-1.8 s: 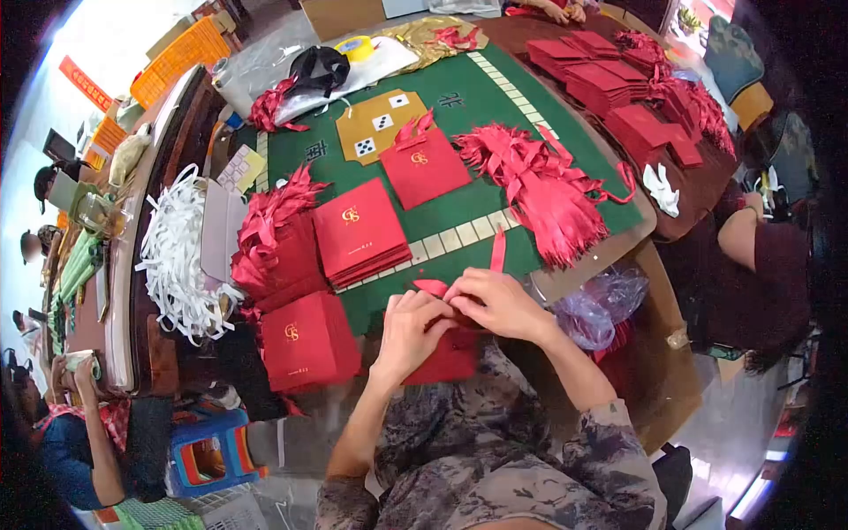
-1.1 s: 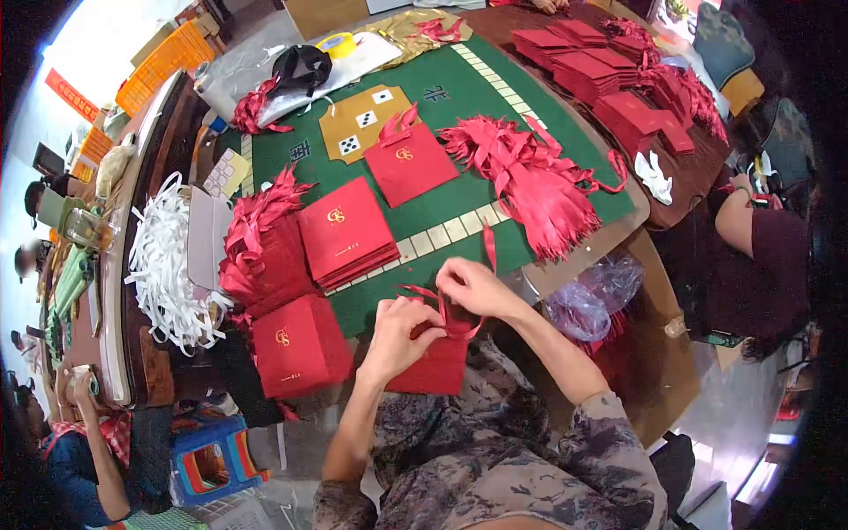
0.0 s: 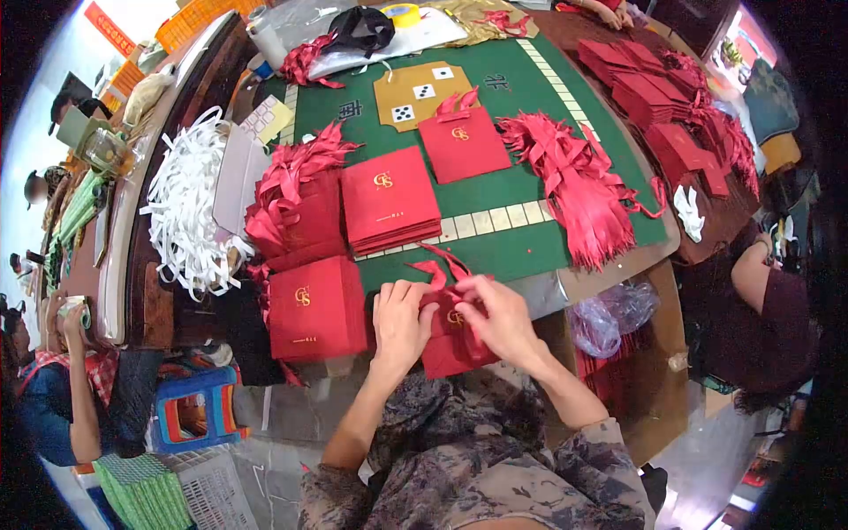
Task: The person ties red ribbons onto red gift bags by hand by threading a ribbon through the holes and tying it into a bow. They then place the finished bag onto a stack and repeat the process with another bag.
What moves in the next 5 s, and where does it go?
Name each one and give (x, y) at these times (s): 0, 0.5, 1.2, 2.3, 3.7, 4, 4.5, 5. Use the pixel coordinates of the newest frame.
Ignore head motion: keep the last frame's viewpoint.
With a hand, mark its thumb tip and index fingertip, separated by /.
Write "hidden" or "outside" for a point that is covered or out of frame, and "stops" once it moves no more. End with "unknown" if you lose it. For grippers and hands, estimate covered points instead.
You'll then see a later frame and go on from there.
red gift bag with gold logo: (457, 334) (456, 336) (461, 339) (462, 327) (470, 338) (470, 333) (468, 333) (483, 328)
red satin ribbon: (457, 294) (454, 349) (452, 350) (453, 325) (464, 338) (469, 337) (469, 337) (490, 268)
left hand: (432, 305)/(428, 289) (427, 306)/(428, 300) (430, 307)/(432, 299) (433, 314)/(431, 295) (446, 285)/(433, 268) (445, 279)/(445, 274) (456, 281)/(454, 279) (459, 332)/(453, 290)
right hand: (461, 306)/(463, 293) (450, 319)/(459, 314) (448, 320)/(460, 317) (455, 301)/(462, 290) (465, 276)/(469, 267) (470, 270)/(470, 268) (467, 276)/(463, 275) (497, 219)/(496, 223)

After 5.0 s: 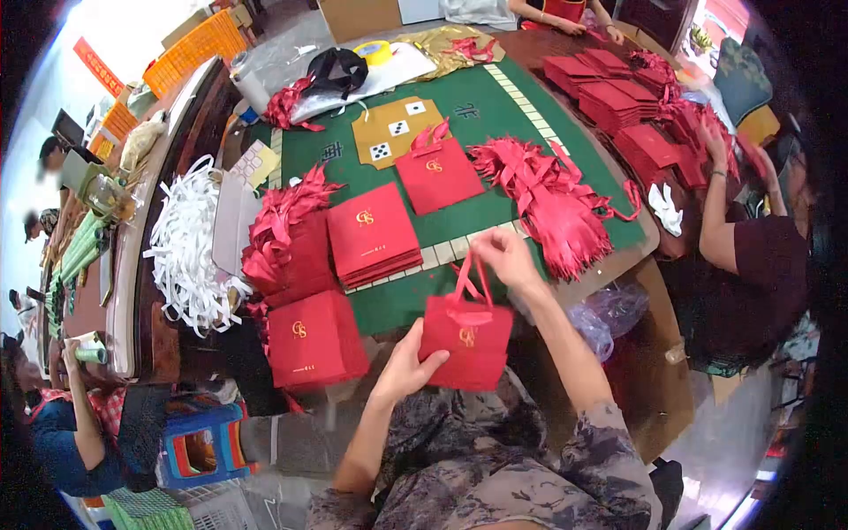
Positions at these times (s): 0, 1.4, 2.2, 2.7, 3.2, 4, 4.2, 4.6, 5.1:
red gift bag with gold logo: (466, 344) (440, 178) stops
red satin ribbon: (470, 289) (430, 141) stops
red gift bag with gold logo: (371, 228) (371, 228) (370, 227) (407, 281) (432, 311) (444, 342) stops
red satin ribbon: hidden (513, 228) (455, 291) (471, 325) (476, 323) (458, 307) (457, 312) (456, 316) (454, 319)
left hand: (446, 351)/(436, 313) (482, 246)/(473, 230) (391, 272)/(379, 245) (419, 326)/(422, 311) (426, 296)/(420, 278) (445, 318)/(426, 297) (441, 318)/(429, 304) (442, 317)/(435, 308) (439, 315)/(436, 305)
right hand: (472, 243)/(473, 246) (506, 264)/(508, 259) (490, 247)/(504, 250) (495, 272)/(502, 269) (469, 289)/(473, 282) (461, 309)/(466, 302) (460, 312)/(468, 306) stops

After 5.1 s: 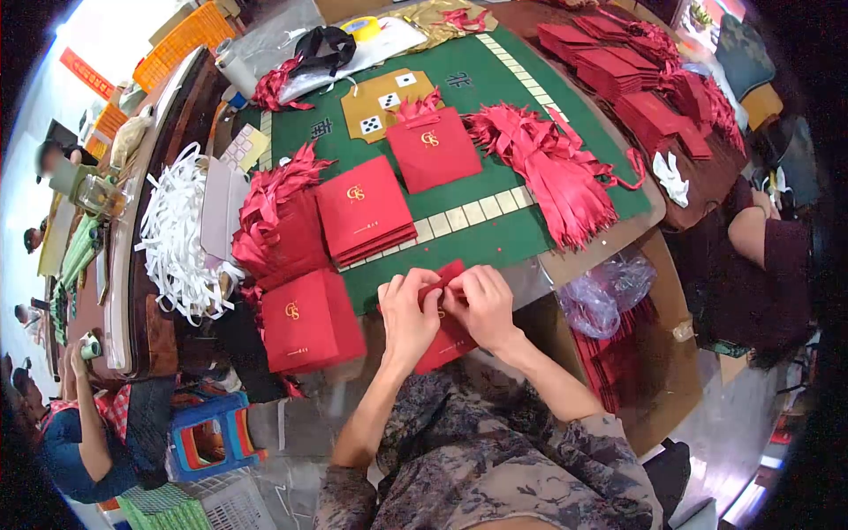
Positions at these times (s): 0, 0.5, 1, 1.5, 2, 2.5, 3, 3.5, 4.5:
red gift bag with gold logo: (440, 321) (442, 327) (427, 323) (438, 328) (421, 307) (431, 321) (421, 319) (421, 319) (435, 317)
red satin ribbon: (450, 294) (453, 288) (470, 313) (456, 293) (446, 291) (445, 294) (434, 304) (428, 304) (426, 293)
left hand: (435, 291)/(431, 280) (432, 289)/(427, 279) (444, 297)/(450, 292) (450, 301)/(444, 296) (405, 270)/(395, 266) (425, 281)/(424, 271) (423, 303)/(427, 302) (409, 305)/(411, 299) (396, 296)/(399, 292)
right hand: (452, 287)/(461, 285) (449, 289)/(454, 278) (459, 289)/(460, 287) (452, 249)/(454, 254) (474, 323)/(473, 306) (464, 321)/(476, 312) (433, 310)/(442, 284) (427, 281)/(418, 282) (426, 304)/(431, 298)

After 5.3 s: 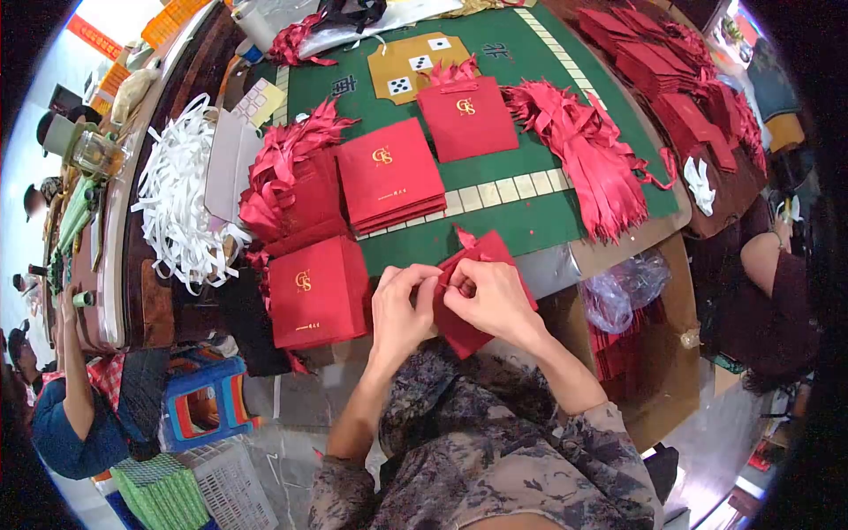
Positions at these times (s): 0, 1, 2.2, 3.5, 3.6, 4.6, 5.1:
red gift bag with gold logo: (477, 294) (473, 316) (473, 313) (471, 315) (470, 316) (459, 289) (466, 287)
red satin ribbon: (460, 265) (465, 325) (478, 319) (495, 238) (494, 240) (469, 228) (469, 228)
left hand: (431, 280)/(434, 272) (445, 292)/(456, 287) (456, 248)/(453, 248) (455, 334)/(451, 287) (452, 331)/(449, 286) (481, 341)/(493, 292) (496, 324)/(491, 277)
right hand: (448, 290)/(460, 289) (461, 280)/(466, 278) (479, 247)/(478, 241) (506, 196)/(508, 203) (504, 199)/(505, 198) (517, 258)/(518, 241) (593, 242)/(597, 239)

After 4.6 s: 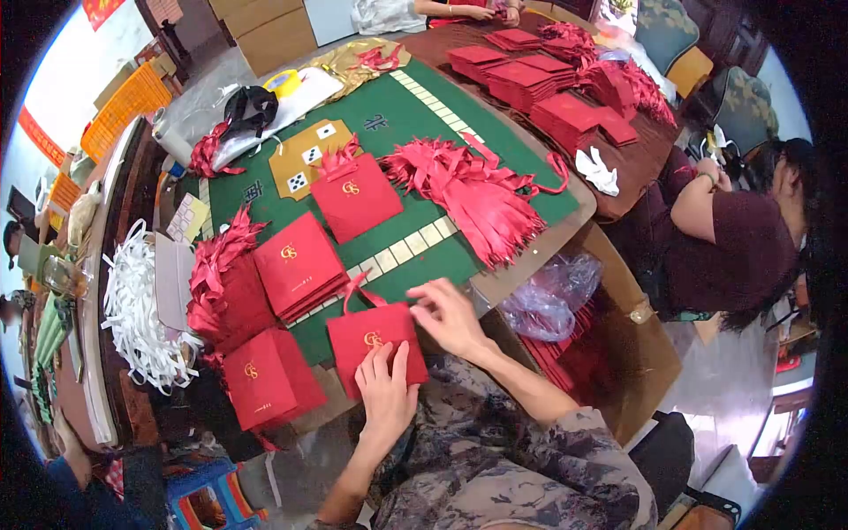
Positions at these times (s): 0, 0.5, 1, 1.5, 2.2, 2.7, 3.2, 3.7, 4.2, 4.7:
red gift bag with gold logo: (376, 348) (379, 345) (370, 344) (381, 346) (389, 354) (387, 356) (384, 361) (379, 361) (380, 366) (371, 355)
red satin ribbon: hidden hidden (397, 266) (399, 257) (407, 252) (405, 251) (407, 259) (404, 263) (404, 294) (374, 327)
left hand: (414, 387)/(404, 343) (419, 369)/(397, 331) (400, 340)/(402, 323) (373, 326)/(360, 303) (380, 332)/(374, 318) (378, 334)/(375, 319) (386, 340)/(387, 332) (389, 340)/(383, 332) (377, 335)/(361, 326) (358, 333)/(352, 327)
right hand: (416, 309)/(414, 293) (488, 270)/(492, 266) (408, 344)/(410, 335) (409, 315)/(408, 306) (398, 323)/(398, 314) (392, 324)/(395, 315) (395, 323)/(405, 317) (387, 320)/(390, 320) (404, 286)/(418, 283) (396, 356)/(394, 349)

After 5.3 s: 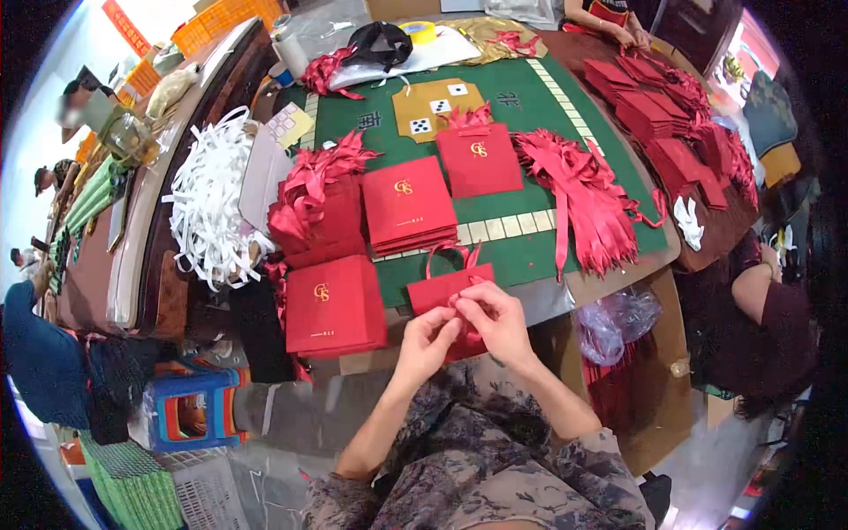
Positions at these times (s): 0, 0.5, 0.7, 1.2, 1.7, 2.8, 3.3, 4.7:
red gift bag with gold logo: (453, 310) (460, 315) (470, 316) (478, 322) (489, 316) (486, 317) (487, 336) (484, 323)
red satin ribbon: (464, 291) (477, 285) (487, 287) (496, 291) (506, 292) (503, 292) (508, 351) (523, 325)
left hand: (458, 321)/(463, 320) (421, 291)/(421, 278) (434, 293)/(434, 282) (445, 299)/(446, 294) (446, 301)/(445, 296) (446, 309)/(445, 296) (459, 319)/(454, 308) (451, 303)/(445, 286)
right hand: (462, 303)/(458, 297) (451, 300)/(455, 293) (461, 301)/(465, 295) (463, 306)/(472, 304) (459, 309)/(470, 307) (458, 307)/(465, 302) (464, 303)/(474, 298) (497, 394)/(497, 388)

